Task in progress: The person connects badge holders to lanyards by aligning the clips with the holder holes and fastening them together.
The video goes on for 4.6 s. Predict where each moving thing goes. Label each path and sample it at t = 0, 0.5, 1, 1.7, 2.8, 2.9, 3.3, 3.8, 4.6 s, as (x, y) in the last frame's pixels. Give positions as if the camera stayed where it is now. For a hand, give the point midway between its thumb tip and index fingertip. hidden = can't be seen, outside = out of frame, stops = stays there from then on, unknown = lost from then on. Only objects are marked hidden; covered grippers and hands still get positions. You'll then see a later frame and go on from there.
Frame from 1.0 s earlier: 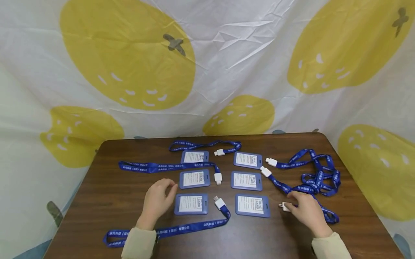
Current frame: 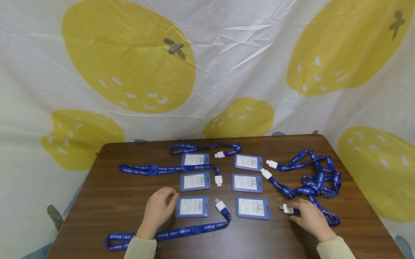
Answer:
left hand: (177, 191) (188, 191) (206, 191) (229, 195) (241, 206) (241, 206) (238, 202) stops

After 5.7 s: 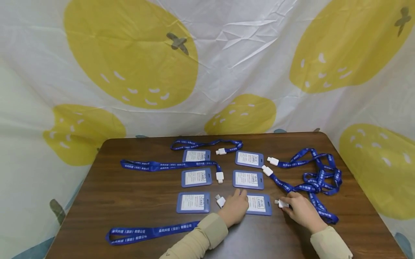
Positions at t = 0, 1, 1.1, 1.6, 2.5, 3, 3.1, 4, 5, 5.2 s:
right hand: (273, 198) (270, 198) (269, 198) (268, 199) (265, 199) stops

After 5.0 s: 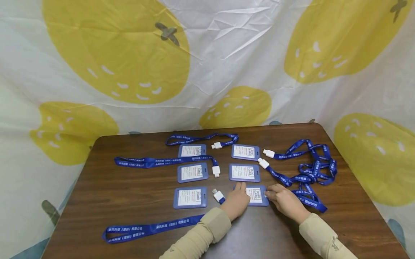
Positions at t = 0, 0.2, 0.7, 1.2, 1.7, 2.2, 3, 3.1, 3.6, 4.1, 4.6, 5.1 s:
blue lanyard with white clip: (309, 199) (309, 199) (309, 199) (309, 199) (310, 199) (284, 195) stops
left hand: (238, 193) (238, 194) (237, 194) (235, 195) (238, 189) (234, 174) (229, 164) (228, 164) (225, 164) (224, 163) (227, 165) (231, 170)
right hand: (260, 190) (260, 190) (260, 190) (260, 190) (259, 188) (267, 183) (264, 164) (263, 163) (256, 161) (256, 161) (258, 162) (258, 164)

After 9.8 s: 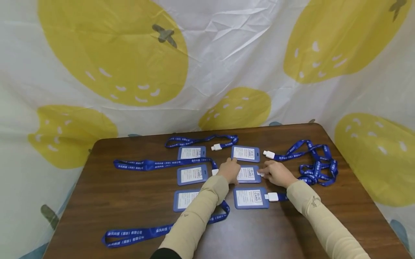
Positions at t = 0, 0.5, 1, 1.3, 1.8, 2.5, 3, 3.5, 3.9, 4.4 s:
left hand: (232, 176) (232, 177) (232, 175) (232, 174) (232, 164) (230, 161) (227, 155) (231, 153) (231, 159) (231, 159)
right hand: (254, 170) (254, 170) (253, 170) (254, 170) (262, 162) (261, 154) (261, 154) (261, 154) (259, 155) (257, 155)

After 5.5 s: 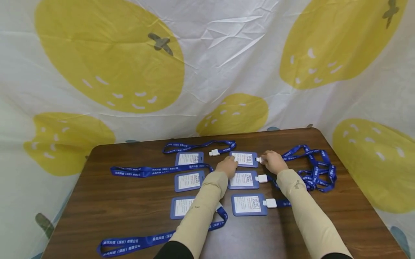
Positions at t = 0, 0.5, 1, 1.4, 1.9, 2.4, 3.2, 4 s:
left hand: (230, 165) (230, 164) (230, 164) (230, 166) (230, 159) (225, 158) (216, 172) (191, 191)
right hand: (254, 159) (253, 158) (253, 157) (252, 157) (254, 159) (251, 160) (238, 169) (234, 186)

